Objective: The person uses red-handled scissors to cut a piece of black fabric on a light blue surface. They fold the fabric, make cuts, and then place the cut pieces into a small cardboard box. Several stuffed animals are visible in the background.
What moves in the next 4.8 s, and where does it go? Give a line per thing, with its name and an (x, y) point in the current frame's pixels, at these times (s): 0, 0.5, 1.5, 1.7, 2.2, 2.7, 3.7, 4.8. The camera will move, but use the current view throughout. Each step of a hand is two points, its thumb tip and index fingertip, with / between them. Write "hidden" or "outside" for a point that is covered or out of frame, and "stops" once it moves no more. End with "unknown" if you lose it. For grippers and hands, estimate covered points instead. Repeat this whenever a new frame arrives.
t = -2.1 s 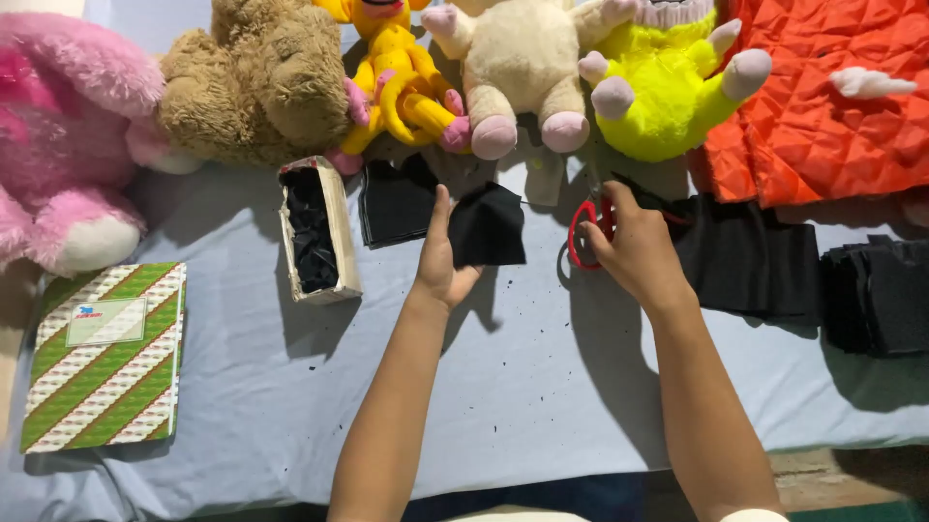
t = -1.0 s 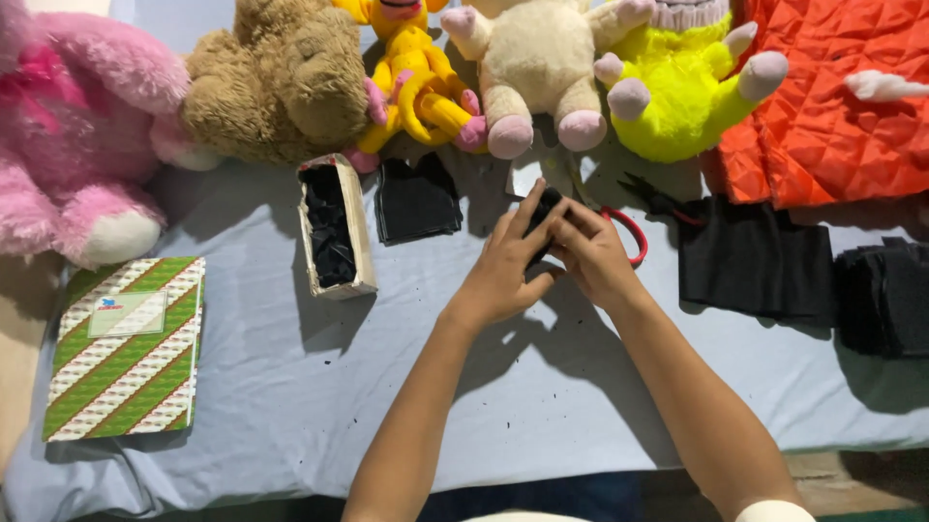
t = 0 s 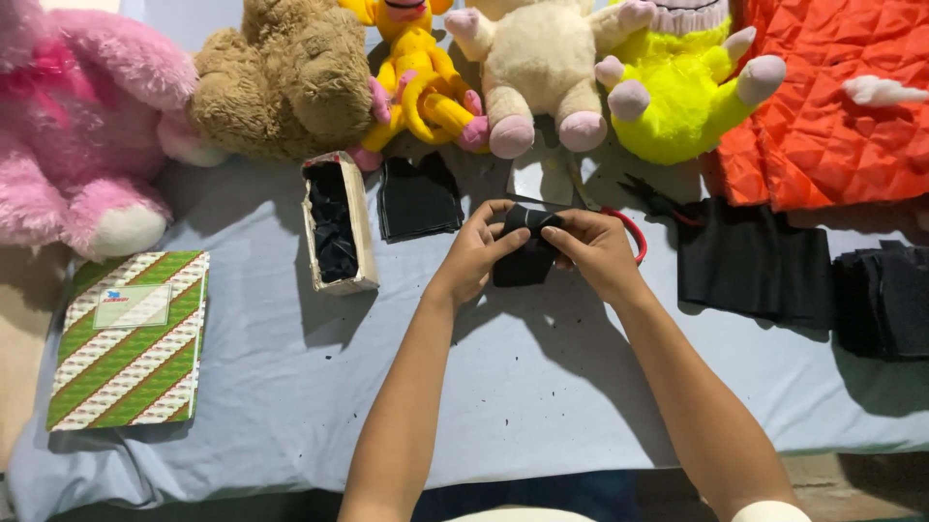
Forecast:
black fabric piece: (524, 248) (500, 241) (514, 252) (516, 254) (518, 194) (514, 207) (477, 182) (491, 184)
black thread snips: (660, 202) (625, 210) (559, 226) (566, 226) (565, 209) (555, 211) (513, 233) (524, 242)
left hand: (529, 233)/(520, 210) (491, 217)/(475, 194) (538, 261)/(545, 214) (541, 262)/(528, 183) (494, 194)/(470, 159) (491, 208)/(504, 192) (492, 206)/(459, 153) (511, 219)/(463, 145)
right hand: (546, 231)/(543, 227) (615, 196)/(620, 183) (533, 237)/(537, 228) (537, 238)/(545, 231) (538, 203)/(549, 213) (528, 212)/(538, 207) (526, 218)/(503, 247) (529, 220)/(513, 245)

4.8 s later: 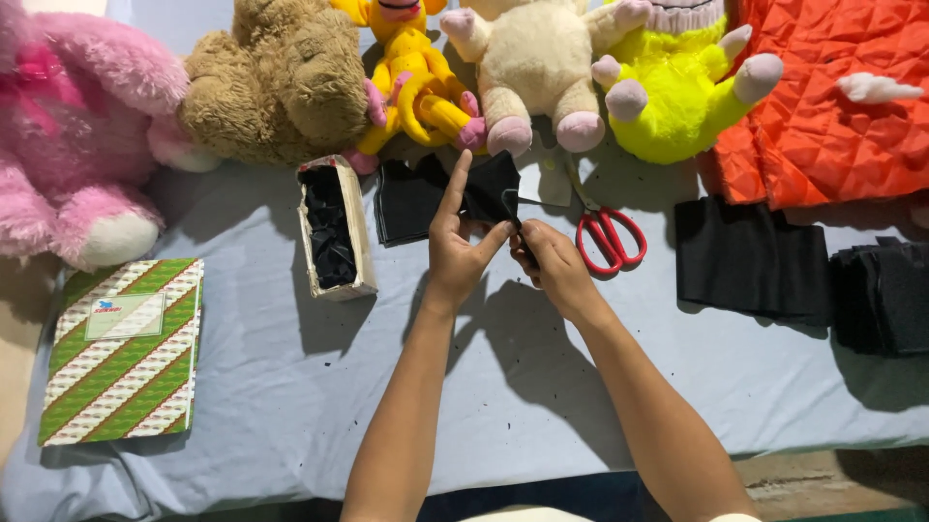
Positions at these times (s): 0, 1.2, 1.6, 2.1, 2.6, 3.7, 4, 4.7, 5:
black fabric piece: (489, 187) (489, 189) (488, 192) (484, 187) (487, 188) (488, 188) (481, 189) (522, 256) (518, 268)
black thread snips: (524, 245) (523, 244) (522, 241) (524, 241) (524, 243) (526, 239) (543, 229) (552, 233) (568, 223)
left hand: (511, 222)/(461, 148) (516, 226)/(463, 145) (516, 229)/(463, 149) (513, 228)/(459, 147) (513, 230)/(459, 147) (517, 228)/(463, 152) (509, 232)/(451, 144) (529, 250)/(525, 196) (523, 244)/(522, 235)
right hand: (528, 222)/(512, 247) (529, 224)/(511, 232) (527, 223)/(512, 237) (525, 224)/(511, 234) (523, 223)/(511, 234) (531, 220)/(516, 229) (541, 207)/(517, 222) (521, 256)/(536, 253) (529, 252)/(536, 231)

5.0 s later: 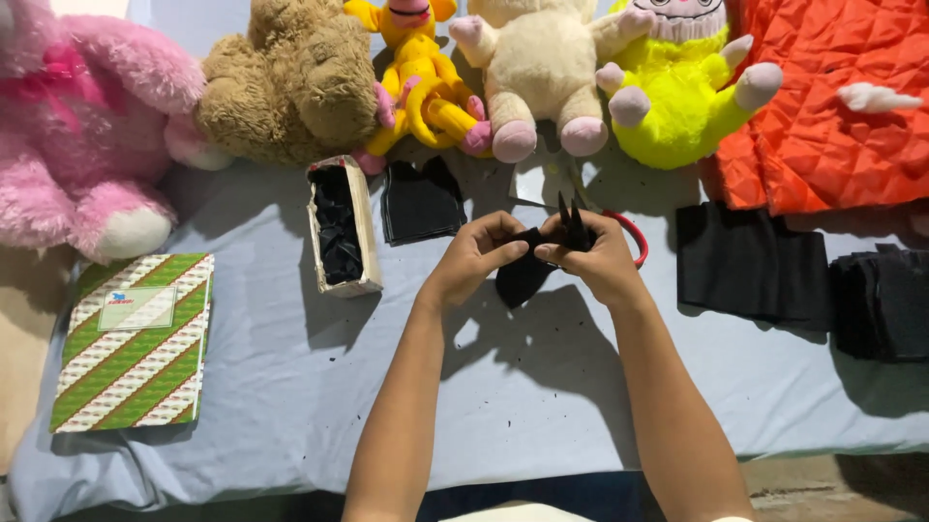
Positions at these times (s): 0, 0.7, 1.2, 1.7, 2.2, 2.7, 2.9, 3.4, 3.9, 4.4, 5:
black fabric piece: (523, 270) (499, 246) stops
black thread snips: (572, 226) (553, 227) (542, 247) (538, 255) (536, 252) (534, 246) (532, 245) (529, 241) stops
left hand: (528, 246)/(527, 237) (506, 222)/(490, 183) (530, 258)/(512, 179) (530, 263)/(514, 174) (528, 256)/(503, 167) (522, 248)/(491, 161) (524, 251)/(493, 161) (527, 249)/(497, 161) (518, 233)/(516, 183) (517, 240)/(515, 174) (510, 238)/(498, 170)
right hand: (533, 254)/(540, 233) (553, 220)/(533, 243) (545, 237)/(545, 271) (539, 245)/(545, 277) (537, 243)/(542, 273) (537, 235)/(544, 274) (537, 238)/(540, 272) (535, 235)/(542, 273) (538, 229)/(542, 268) (531, 237)/(539, 271) (530, 229)/(530, 268)

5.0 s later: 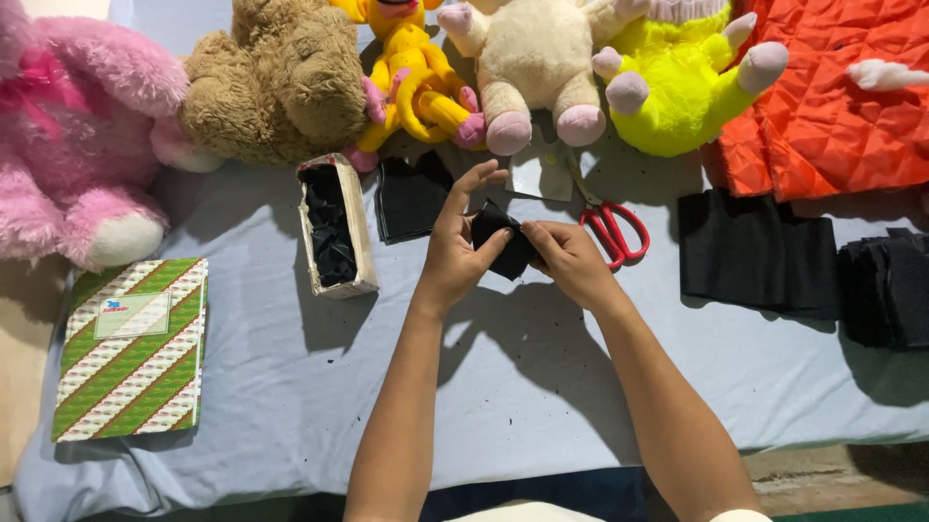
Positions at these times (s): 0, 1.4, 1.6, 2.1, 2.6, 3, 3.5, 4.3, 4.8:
left hand: (506, 232)/(490, 163) (502, 217)/(477, 162) (502, 220)/(477, 166) (507, 220)/(490, 174) (508, 216)/(491, 174) (507, 217)/(490, 173) (503, 212)/(491, 173) (502, 209)/(494, 174) (505, 210)/(499, 180)

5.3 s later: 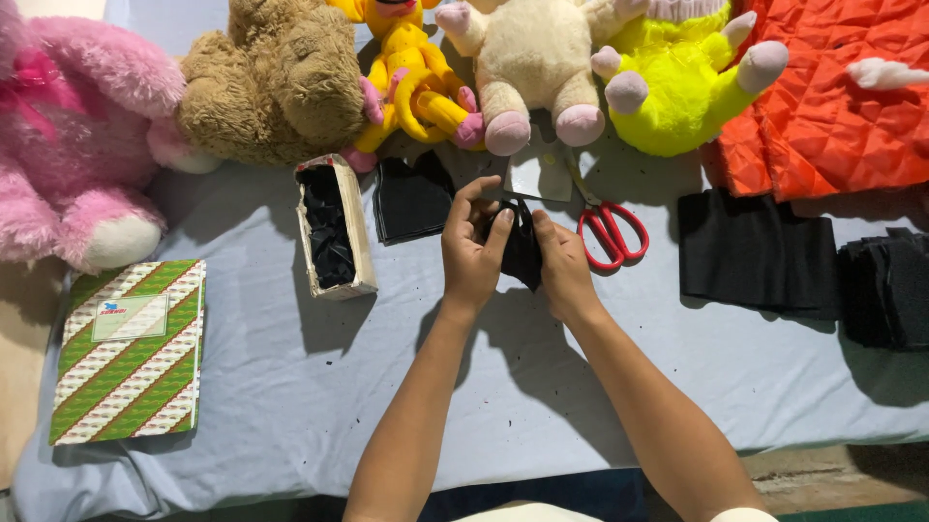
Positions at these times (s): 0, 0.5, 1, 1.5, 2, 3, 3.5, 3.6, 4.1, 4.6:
black fabric piece: (520, 248) (520, 249) (517, 245) (512, 256) (519, 274) (519, 274) (521, 254) (515, 241) (521, 247) (534, 225)
black thread snips: (527, 215) (526, 211) (525, 213) (580, 196) (585, 196) (602, 195) (568, 211) (561, 222) hidden hidden
left hand: (505, 208)/(496, 180) (511, 214)/(503, 182) (508, 214)/(500, 181) (526, 249)/(537, 216) (505, 232)/(505, 228) (515, 242)/(504, 218) (503, 214)/(515, 206) (476, 202)/(497, 191) (514, 224)/(518, 186) (518, 225)/(524, 219)
right hand: (538, 212)/(528, 249) (533, 207)/(522, 248) (536, 211)/(526, 252) (582, 186)/(564, 215) (571, 189)/(570, 205) (579, 186)/(593, 175) (548, 210)/(556, 184) (537, 216)/(540, 200) (528, 214)/(527, 212) (529, 192)/(532, 190)

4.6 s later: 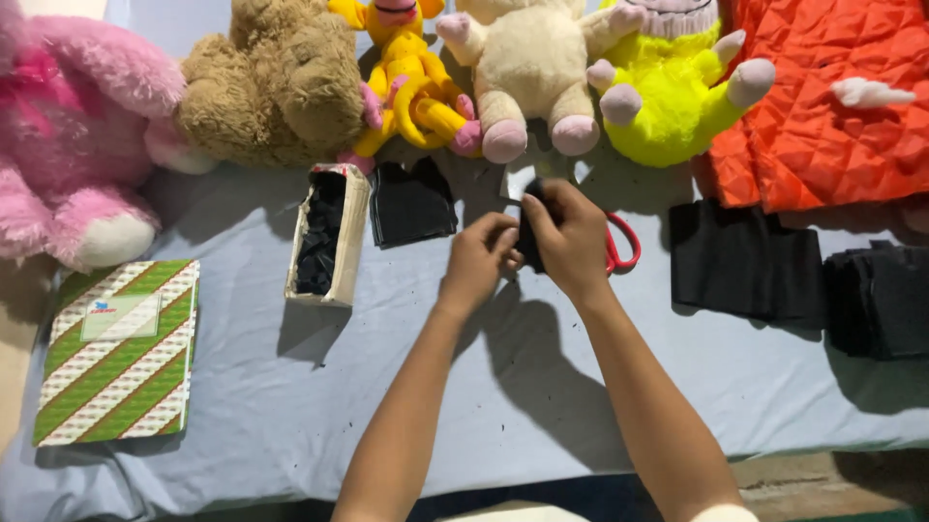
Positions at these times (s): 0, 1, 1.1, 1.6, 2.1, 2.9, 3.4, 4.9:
black fabric piece: (531, 229) (412, 201) (407, 202) (411, 194) (411, 194) (411, 194) (426, 194) (515, 238)
black thread snips: hidden (546, 255) (546, 255) (546, 255) (572, 237) (614, 207) (641, 223) (627, 205)
stack of cut black fabric pieces: (412, 203) (412, 203) (412, 203) (412, 203) (412, 203) (412, 203) (432, 203) (518, 243)
left hand: (514, 231)/(521, 225) (526, 249)/(526, 237) (527, 251)/(527, 238) (529, 247)/(530, 235) (525, 248)/(528, 236) (429, 214)/(376, 192) (430, 218)/(405, 199) (518, 226)/(515, 223)
right hand: (527, 198)/(530, 195) (413, 176)/(420, 166) (407, 173)/(431, 155) (394, 227)/(397, 221) (486, 173)/(486, 172) (600, 208)/(605, 191) (566, 204)/(566, 199) (535, 224)/(542, 214)

